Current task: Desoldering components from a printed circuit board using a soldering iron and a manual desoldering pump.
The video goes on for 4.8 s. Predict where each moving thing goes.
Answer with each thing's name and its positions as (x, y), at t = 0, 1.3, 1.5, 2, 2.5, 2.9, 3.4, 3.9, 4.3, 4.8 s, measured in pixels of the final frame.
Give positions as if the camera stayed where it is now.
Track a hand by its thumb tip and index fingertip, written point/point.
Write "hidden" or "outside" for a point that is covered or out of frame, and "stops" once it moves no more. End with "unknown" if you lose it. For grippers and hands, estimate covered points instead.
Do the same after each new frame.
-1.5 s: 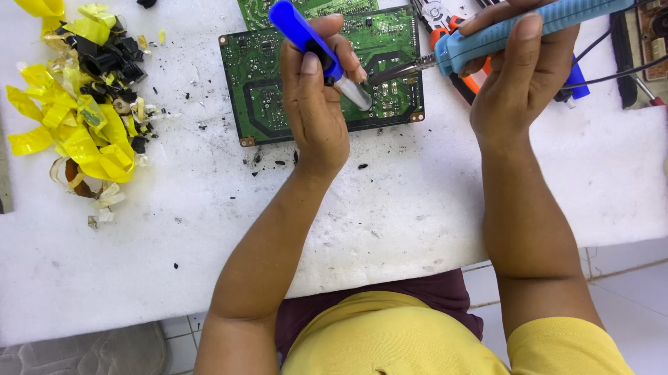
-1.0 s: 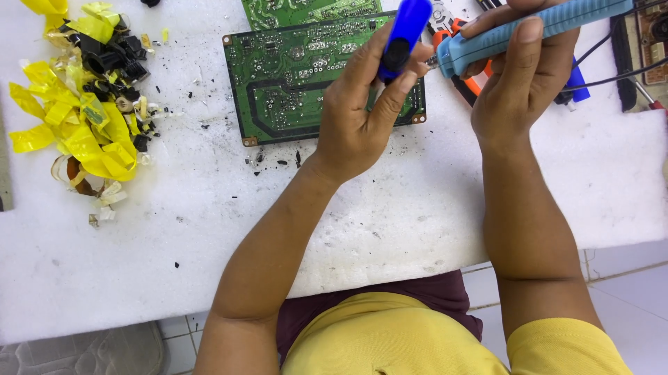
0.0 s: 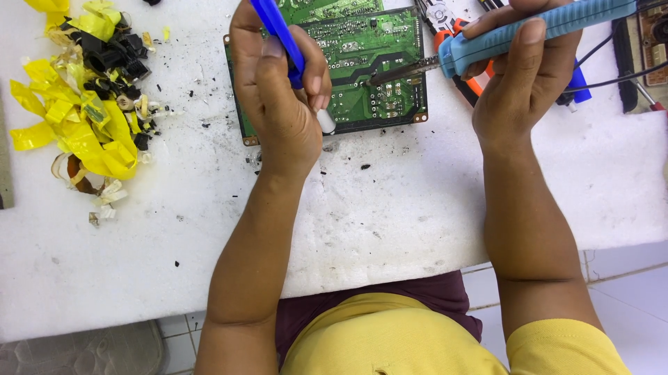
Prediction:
blue and silver desoldering pump: (294, 67) (389, 64) (399, 67) (251, 70) (208, 64) (231, 60) (258, 55) (287, 39) (234, 67) (217, 59)
left hand: (283, 45)/outside (405, 80)/(406, 32) (417, 90)/(414, 47) (179, 50)/(263, 78) (170, 34)/(188, 22) (201, 33)/(221, 34) (238, 30)/(264, 19) (302, 33)/(309, 14) (158, 68)/(257, 77) (192, 28)/(206, 6)

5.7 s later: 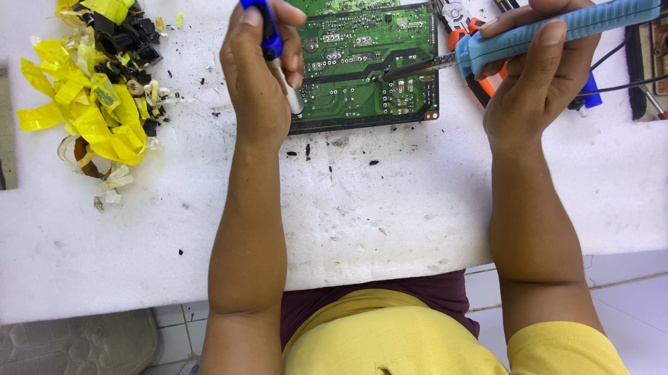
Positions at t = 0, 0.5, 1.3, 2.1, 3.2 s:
light blue soldering iron: (514, 42) (515, 41) (516, 41) (516, 41) (420, 143)
blue and silver desoldering pump: (271, 48) (291, 31) (232, 49) (263, 41) (389, 83)
left hand: (254, 17)/(295, 24) (305, 27)/(317, 11) (212, 15)/outside (245, 17)/(276, 8) (439, 121)/(394, 54)
right hand: (558, 32)/(536, 8) (560, 29)/(535, 10) (561, 29)/(535, 8) (559, 29)/(536, 6) (397, 164)/(418, 112)

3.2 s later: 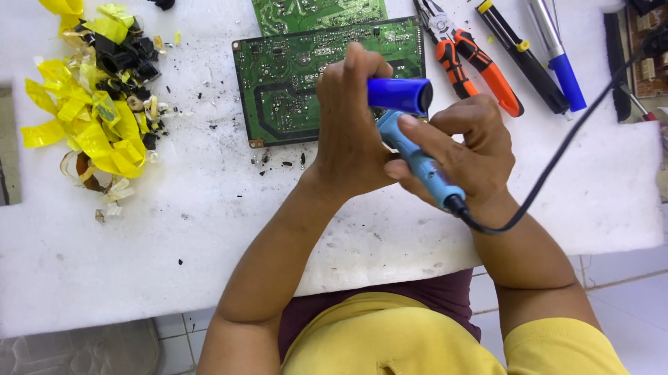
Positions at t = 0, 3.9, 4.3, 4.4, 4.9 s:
light blue soldering iron: (409, 149) (395, 154) (416, 158) (396, 144) (335, 127)
blue and silver desoldering pump: (378, 93) (379, 79) (407, 91) (387, 78) (356, 82)
left hand: (427, 128)/(383, 65) (425, 116)/(368, 42) (440, 119)/(403, 51) (428, 108)/(375, 42) (363, 117)/(338, 11)

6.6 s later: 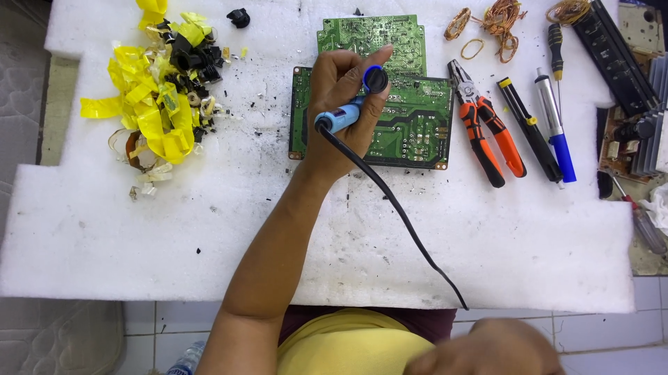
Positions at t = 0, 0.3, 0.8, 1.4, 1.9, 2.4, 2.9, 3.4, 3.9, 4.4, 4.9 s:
light blue soldering iron: (348, 115) (356, 123) (352, 122) (298, 116) (345, 141) (350, 128) (314, 146) (295, 147) (244, 104) (242, 70) (259, 76)
blue and silver desoldering pump: (373, 85) (384, 88) (404, 96) (428, 112) (376, 168) (378, 152) (366, 164) (352, 162) (457, 102) (457, 89) (443, 86)
left hand: (384, 87)/(384, 50) (395, 101)/(396, 101) (391, 106)/(380, 58) (349, 119)/(327, 71) (367, 159)/(355, 86) (369, 340)/(405, 301) (143, 260)/(86, 232) (293, 198)/(282, 162) (233, 88)/(262, 88) (245, 51)/(249, 39) (264, 59)/(266, 42)
right hand: outside/(37, 237) (450, 166)/(448, 134) (386, 97)/(389, 77) (409, 114)/(406, 109) (358, 152)/(356, 123) (349, 139)/(362, 112) (326, 157)/(330, 131) (320, 155)/(306, 134) (430, 87)/(425, 78) (478, 52)/(456, 59) (452, 76)/(440, 55)

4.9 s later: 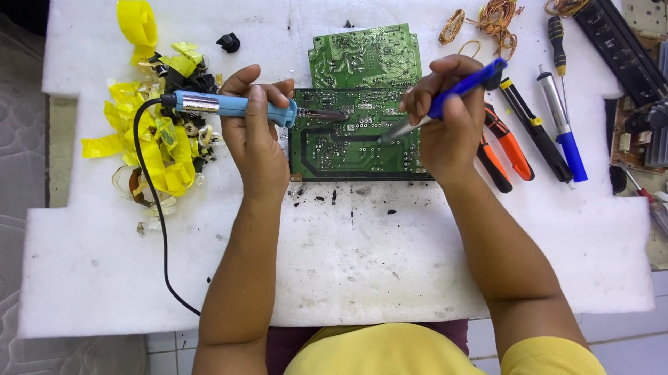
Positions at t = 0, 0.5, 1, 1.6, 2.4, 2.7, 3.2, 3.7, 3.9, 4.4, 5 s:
light blue soldering iron: (253, 108) (253, 114) (264, 119) (252, 109) (259, 112) (262, 112) (269, 115) (270, 115) (271, 117) (275, 117) (285, 121)
blue and silver desoldering pump: (440, 104) (429, 85) (436, 95) (466, 72) (456, 70) (452, 71) (501, 69) (475, 72) (470, 73) (454, 69) (436, 77)
left hand: (257, 92)/(257, 74) (263, 98)/(261, 77) (276, 103)/(274, 81) (279, 98)/(255, 71) (288, 101)/(266, 73) (290, 102)/(268, 74) (299, 106)/(280, 78) (299, 108)/(281, 79) (301, 107)/(282, 80) (303, 109)/(286, 80) (310, 114)/(293, 84)
right hand: (448, 96)/(435, 72) (433, 83)/(411, 76) (460, 73)/(428, 106) (499, 52)/(458, 61) (446, 66)/(441, 58) (440, 69)/(429, 62) (585, 57)/(493, 74) (483, 64)/(465, 73) (483, 64)/(459, 76) (434, 70)/(437, 47) (419, 81)/(414, 72)

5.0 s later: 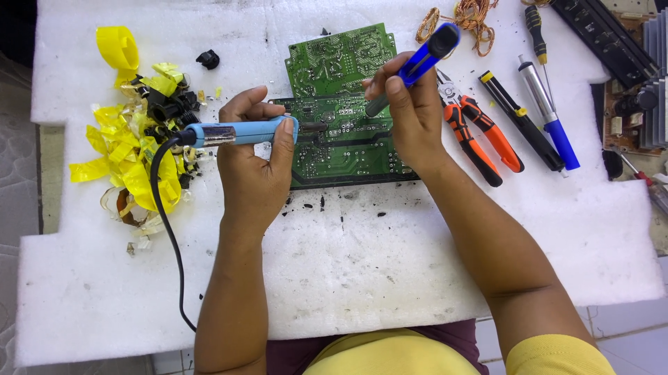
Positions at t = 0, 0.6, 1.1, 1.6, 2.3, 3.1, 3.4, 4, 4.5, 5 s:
blue and silver desoldering pump: (407, 75) (481, 58) (443, 66) (434, 67) (429, 70) (411, 64) (423, 56) (475, 58) (412, 67) (400, 69)
right hand: (391, 80)/(385, 71) (514, 38)/(468, 66) (450, 50)/(432, 68) (444, 54)/(422, 69) (437, 59)/(416, 73) (401, 72)/(392, 57) (420, 58)/(407, 45) (510, 42)/(459, 66) (418, 58)/(400, 71) (380, 76)/(379, 58)

